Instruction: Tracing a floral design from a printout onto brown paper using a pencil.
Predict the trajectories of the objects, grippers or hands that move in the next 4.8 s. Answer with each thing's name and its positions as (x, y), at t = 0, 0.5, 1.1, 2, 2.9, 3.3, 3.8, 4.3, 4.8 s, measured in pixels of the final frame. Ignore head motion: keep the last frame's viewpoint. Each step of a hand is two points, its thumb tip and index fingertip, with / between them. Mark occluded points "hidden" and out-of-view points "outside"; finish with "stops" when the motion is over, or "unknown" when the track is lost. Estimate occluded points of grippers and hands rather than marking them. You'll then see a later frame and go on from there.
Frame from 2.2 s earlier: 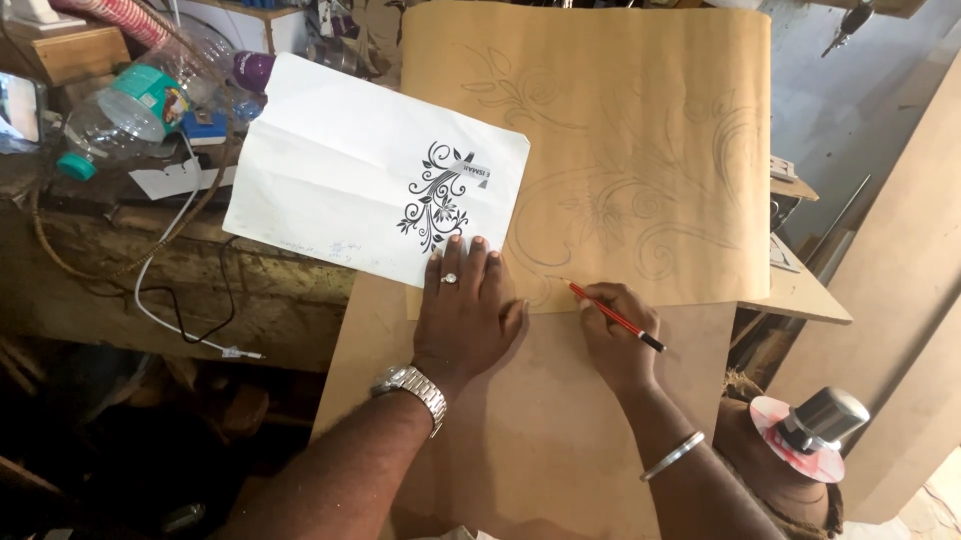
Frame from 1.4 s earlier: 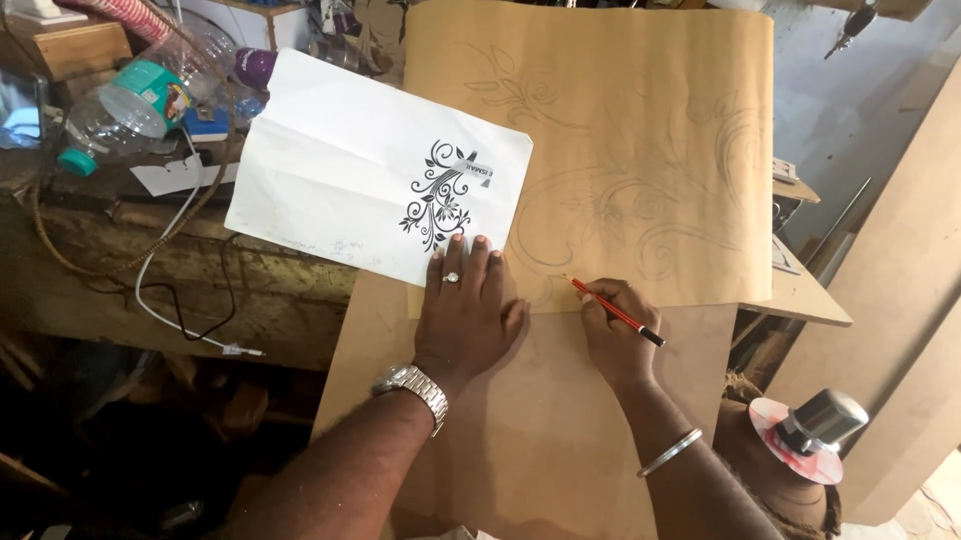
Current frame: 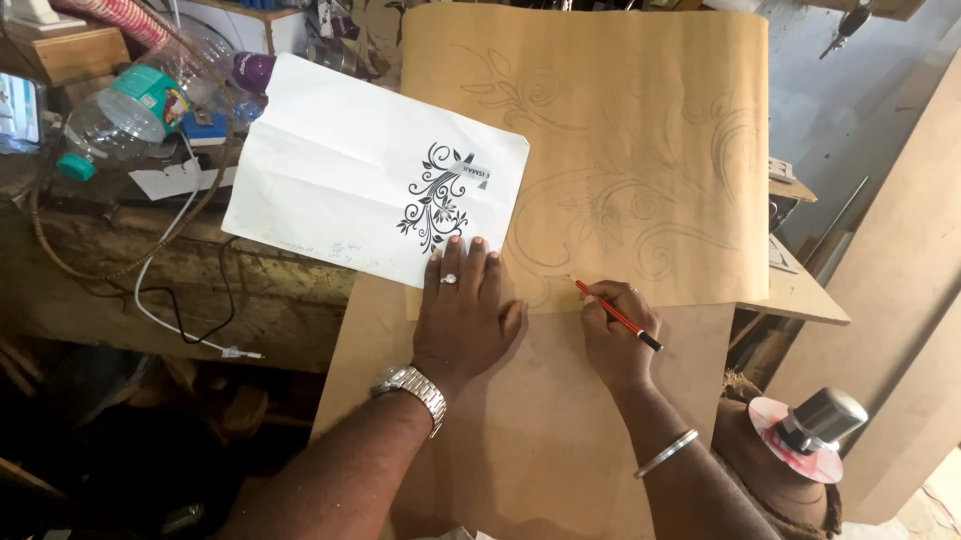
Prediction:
red pencil with black end: (617, 315) (614, 314) (624, 318) (613, 314) (629, 322) (633, 325) (635, 329) (638, 334) (638, 336)
right hand: (592, 298)/(594, 291) (590, 300)/(591, 290) (600, 304)/(602, 294) (589, 298)/(592, 290) (605, 307)/(607, 297) (610, 309)/(611, 300) (613, 312)/(613, 305) (613, 315)/(613, 311) (613, 319)/(611, 316)

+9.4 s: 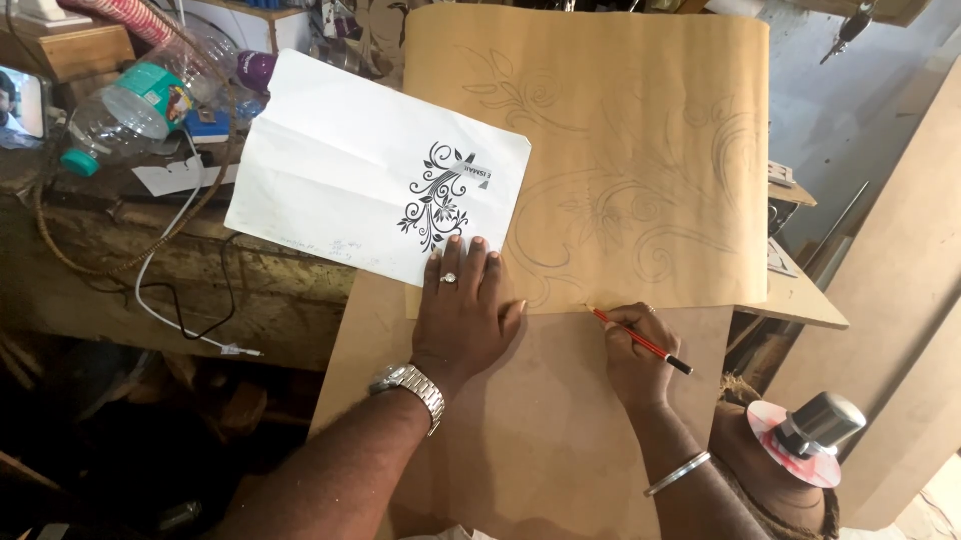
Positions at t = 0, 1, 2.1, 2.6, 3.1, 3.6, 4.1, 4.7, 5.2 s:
right hand: (616, 326)/(611, 321) (610, 326)/(605, 321) (597, 318)/(598, 311) stops

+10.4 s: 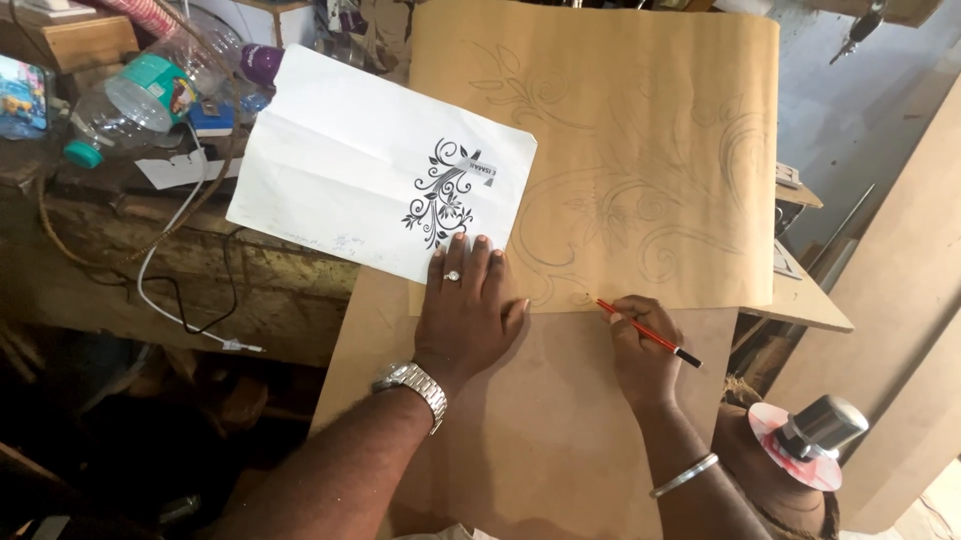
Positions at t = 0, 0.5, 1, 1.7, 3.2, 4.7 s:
red pencil with black end: (647, 332) (642, 301) (613, 267) (611, 271) (669, 264) (616, 405)
white printout with floral design: (381, 166) (385, 165) (381, 163) (381, 168) (374, 247) (382, 285)
brown paper sheet with pencil sketch: (593, 159) (593, 159) (593, 159) (582, 162) (522, 214) (501, 263)
left hand: (522, 303)/(493, 250) (522, 303)/(495, 250) (520, 300)/(494, 249) (519, 314)/(497, 260) (538, 358)/(516, 294) (538, 388)/(525, 330)
right hand: (622, 316)/(620, 306) (627, 287)/(633, 265) (567, 283)/(607, 234) (570, 297)/(596, 239) (615, 305)/(650, 235) (588, 400)/(588, 356)

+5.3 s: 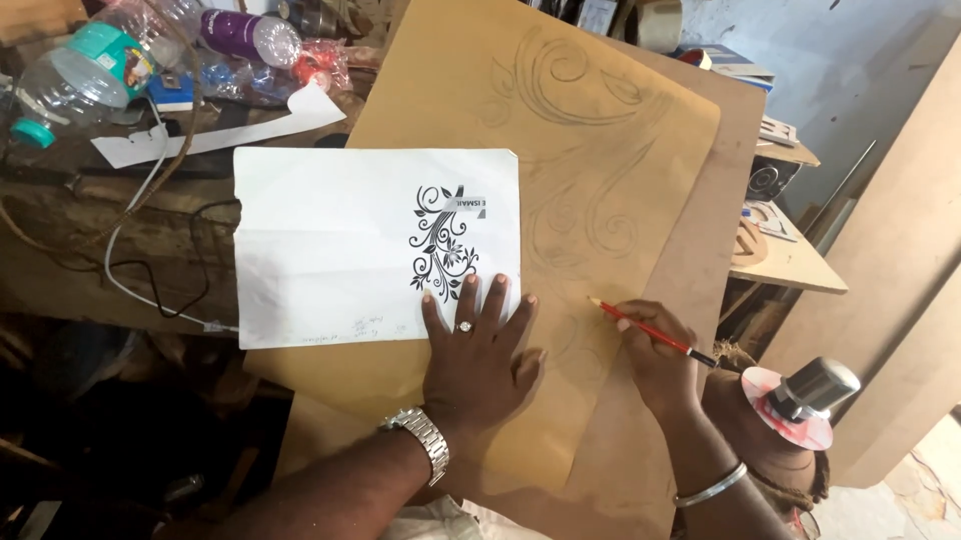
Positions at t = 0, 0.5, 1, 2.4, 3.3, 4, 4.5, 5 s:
right hand: (627, 323)/(621, 312) (624, 329)/(623, 322) (626, 335)/(625, 327) (620, 338)/(621, 333) (620, 331)/(622, 323) (620, 326)/(621, 317) stops

